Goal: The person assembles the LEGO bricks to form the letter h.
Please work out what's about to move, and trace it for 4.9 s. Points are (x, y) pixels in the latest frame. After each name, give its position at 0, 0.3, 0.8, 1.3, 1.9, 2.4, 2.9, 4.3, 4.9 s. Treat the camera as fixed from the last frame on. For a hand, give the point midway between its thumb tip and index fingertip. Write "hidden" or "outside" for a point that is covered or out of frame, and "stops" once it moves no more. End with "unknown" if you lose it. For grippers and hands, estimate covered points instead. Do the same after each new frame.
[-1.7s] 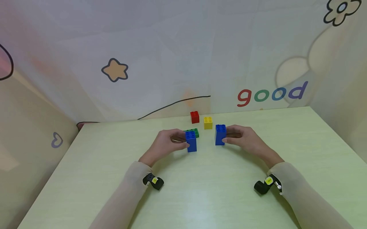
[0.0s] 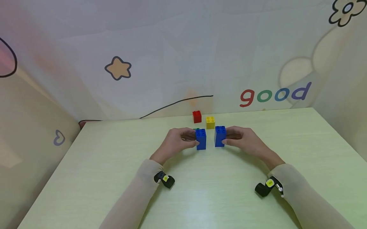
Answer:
flat green LEGO brick: (196, 130) (196, 130) (196, 130) (196, 130) (196, 130) (196, 130) (196, 130) (191, 128) (196, 121)
left hand: (199, 137) (199, 137) (199, 137) (199, 137) (199, 137) (192, 131) (190, 130) (187, 128) (190, 122)

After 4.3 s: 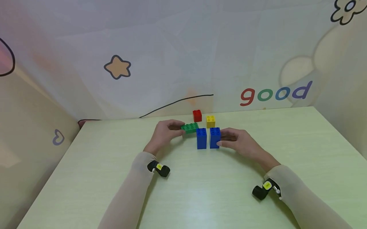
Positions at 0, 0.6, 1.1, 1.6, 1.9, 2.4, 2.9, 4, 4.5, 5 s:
flat green LEGO brick: (190, 128) (195, 121) (202, 125) (206, 127) stops
left hand: (187, 128) (190, 121) (196, 124) (200, 127) stops

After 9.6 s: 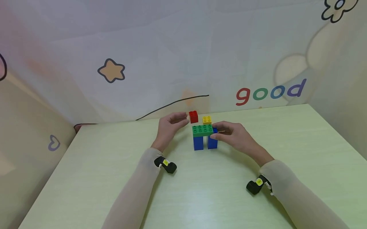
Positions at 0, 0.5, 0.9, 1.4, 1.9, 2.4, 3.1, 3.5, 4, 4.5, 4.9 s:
red LEGO brick: (194, 116) (194, 116) (194, 116) (193, 117) (192, 117) (186, 113) (190, 114) (193, 119) (196, 122) stops

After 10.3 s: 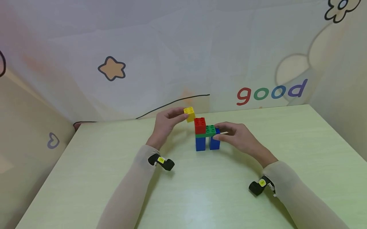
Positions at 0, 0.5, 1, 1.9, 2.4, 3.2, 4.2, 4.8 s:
yellow LEGO brick: (190, 114) (187, 111) (189, 109) (197, 112) (199, 114) stops
left hand: (188, 112) (185, 109) (187, 107) (194, 110) (196, 111) (196, 112) stops

